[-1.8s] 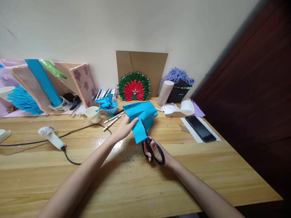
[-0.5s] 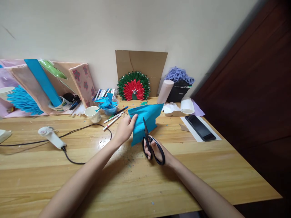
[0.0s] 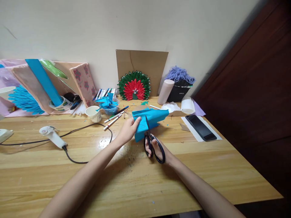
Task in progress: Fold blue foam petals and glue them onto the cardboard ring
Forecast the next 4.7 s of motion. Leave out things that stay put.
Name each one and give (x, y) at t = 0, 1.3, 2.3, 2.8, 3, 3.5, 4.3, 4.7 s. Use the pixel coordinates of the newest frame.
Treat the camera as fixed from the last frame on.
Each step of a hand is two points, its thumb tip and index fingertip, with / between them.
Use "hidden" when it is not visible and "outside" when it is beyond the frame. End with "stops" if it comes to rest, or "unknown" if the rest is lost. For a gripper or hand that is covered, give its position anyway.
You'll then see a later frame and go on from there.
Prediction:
black scissors: (151, 138) (153, 140) (166, 125) (192, 117) (193, 118) (164, 131) (153, 139) (150, 142)
large blue sheet: (150, 119) (152, 127) (154, 131) (173, 119) (172, 121) stops
blue strip: hidden hidden (138, 146) (137, 128) (142, 129) (148, 141) (137, 126) (138, 128)
left hand: (142, 117)/(137, 126) (145, 119)/(142, 128) (148, 132)/(144, 139) (138, 115)/(133, 124) (144, 119)/(139, 128) (153, 131)/(148, 139) (138, 116)/(137, 122) (139, 116)/(138, 123)
right hand: (154, 140)/(146, 144) (150, 140)/(147, 144) (163, 132)/(168, 129) (186, 120)/(194, 122) (183, 116)/(187, 120) (152, 133)/(158, 135) (160, 135)/(146, 144) (156, 140)/(144, 150)

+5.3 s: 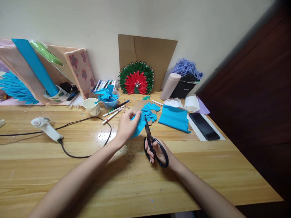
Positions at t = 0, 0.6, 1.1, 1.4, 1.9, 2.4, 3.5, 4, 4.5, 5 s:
black scissors: (151, 140) (152, 140) (151, 140) (151, 140) (152, 140) (151, 140) (169, 127) (151, 140) stops
blue strip: (139, 125) (140, 126) (136, 127) (136, 128) (136, 128) (136, 129) (153, 133) (141, 119) stops
small blue petal piece: hidden hidden hidden hidden hidden hidden hidden (137, 110) (141, 116) (141, 116)
left hand: (141, 112)/(138, 119) (143, 113)/(139, 121) (142, 111)/(134, 120) (144, 115)/(136, 123) (143, 114)/(137, 123) (145, 116)/(137, 124) (148, 125)/(145, 129) (141, 111)/(138, 114) (146, 119)/(143, 120) (145, 118)/(142, 120)
right hand: (154, 142)/(146, 148) (158, 141)/(146, 147) (152, 141)/(148, 147) (156, 141)/(147, 148) (154, 141)/(148, 148) (150, 141)/(147, 146) (161, 125)/(163, 127) (162, 138)/(145, 149) (161, 135)/(148, 148) (158, 138)/(147, 147)

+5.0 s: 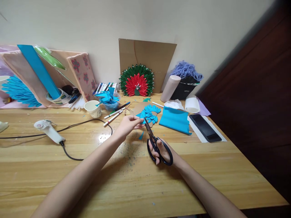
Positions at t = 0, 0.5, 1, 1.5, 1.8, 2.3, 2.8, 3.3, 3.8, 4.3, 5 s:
blue strip: (142, 121) (142, 121) (142, 121) (142, 121) (142, 121) (142, 121) (142, 121) (147, 124) (143, 115) (148, 117) (146, 119)
small blue petal piece: (141, 118) (144, 121) (144, 122) (147, 123) (146, 123) (147, 123) (135, 114) (119, 124) stops
left hand: (146, 120)/(143, 122) (148, 121)/(144, 124) (148, 120)/(144, 123) (152, 123)/(146, 126) (150, 122)/(145, 125) (153, 124)/(147, 127) (136, 119)/(133, 121) (141, 123)/(140, 118) (144, 110)/(140, 114) (149, 113)/(145, 117) (150, 114)/(147, 117)
right hand: (158, 140)/(148, 149) (160, 140)/(148, 150) (158, 141)/(148, 148) (156, 141)/(148, 147) (158, 140)/(148, 147) (158, 139)/(148, 146) (160, 140)/(147, 148) (166, 134)/(151, 143) (157, 136)/(143, 152) (158, 136)/(144, 150) (160, 135)/(146, 148)

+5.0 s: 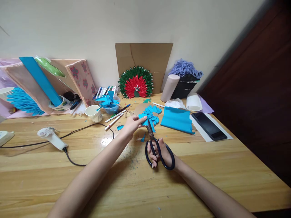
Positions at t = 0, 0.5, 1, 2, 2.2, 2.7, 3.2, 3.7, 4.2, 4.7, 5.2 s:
blue strip: (146, 122) (146, 121) (148, 120) (148, 119) (149, 119) (149, 119) (150, 119) (148, 115) (148, 130) (144, 130) (144, 130)
left hand: (151, 116)/(148, 119) (150, 116)/(147, 121) (152, 118)/(148, 123) (153, 121)/(149, 125) (155, 123)/(150, 127) (153, 122)/(149, 125) (155, 124)/(150, 127) (148, 115)/(145, 118) (153, 117)/(149, 120) (150, 116)/(148, 118) (152, 117)/(147, 120)
right hand: (161, 137)/(148, 151) (159, 139)/(148, 150) (160, 137)/(150, 148) (161, 139)/(151, 148) (164, 138)/(151, 148) (162, 138)/(151, 146) (162, 139)/(153, 146) (160, 143)/(152, 148) (167, 142)/(151, 147) (163, 143)/(153, 149) (164, 143)/(151, 150)

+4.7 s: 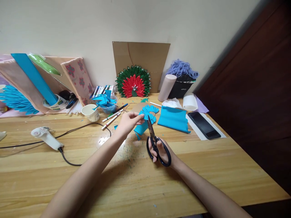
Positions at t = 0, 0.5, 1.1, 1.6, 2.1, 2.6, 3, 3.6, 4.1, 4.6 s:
black scissors: (154, 140) (152, 141) (153, 140) (153, 140) (155, 137) (168, 128) (168, 130) (175, 127) (158, 136) (154, 142)
blue strip: (141, 128) (141, 128) (141, 128) (141, 128) (141, 128) (148, 133) (149, 140) (155, 127) (131, 113) (132, 114)
small blue petal piece: (144, 116) (144, 118) (147, 121) (147, 122) (124, 131) stops
left hand: (147, 115)/(144, 118) (148, 116)/(144, 120) (151, 120)/(146, 123) (151, 121)/(147, 124) (130, 126)/(128, 123) (144, 134)/(140, 130) (148, 140)/(149, 137) (157, 129)/(152, 133) (136, 112)/(134, 116) (136, 113)/(137, 113)
right hand: (159, 142)/(149, 147) (160, 142)/(148, 148) (159, 142)/(148, 148) (157, 143)/(148, 149) (160, 138)/(151, 145) (166, 125)/(161, 133) (154, 139)/(163, 135) (161, 127)/(168, 127) (174, 130)/(155, 146) (169, 137)/(152, 154)

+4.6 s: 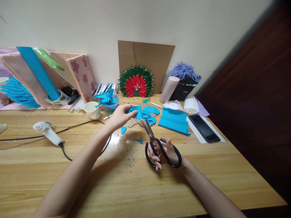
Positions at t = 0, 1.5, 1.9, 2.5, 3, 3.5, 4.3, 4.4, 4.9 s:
blue strip: (136, 113) (140, 117) (140, 117) (139, 117) (142, 117) (143, 117) (147, 117) (147, 115) (141, 116)
left hand: (138, 112)/(139, 112) (142, 118)/(143, 118) (142, 117)/(142, 119) (142, 117)/(142, 115) (150, 122)/(141, 118) (150, 123)/(143, 120) (150, 123)/(144, 119) (149, 122)/(145, 117) (143, 113)/(139, 109)
right hand: (170, 138)/(152, 153) (168, 136)/(151, 149) (167, 136)/(151, 149) (161, 140)/(150, 149) (165, 138)/(150, 148) (157, 139)/(149, 147) (157, 139)/(150, 145) (157, 139)/(150, 145) (155, 145)/(148, 150)

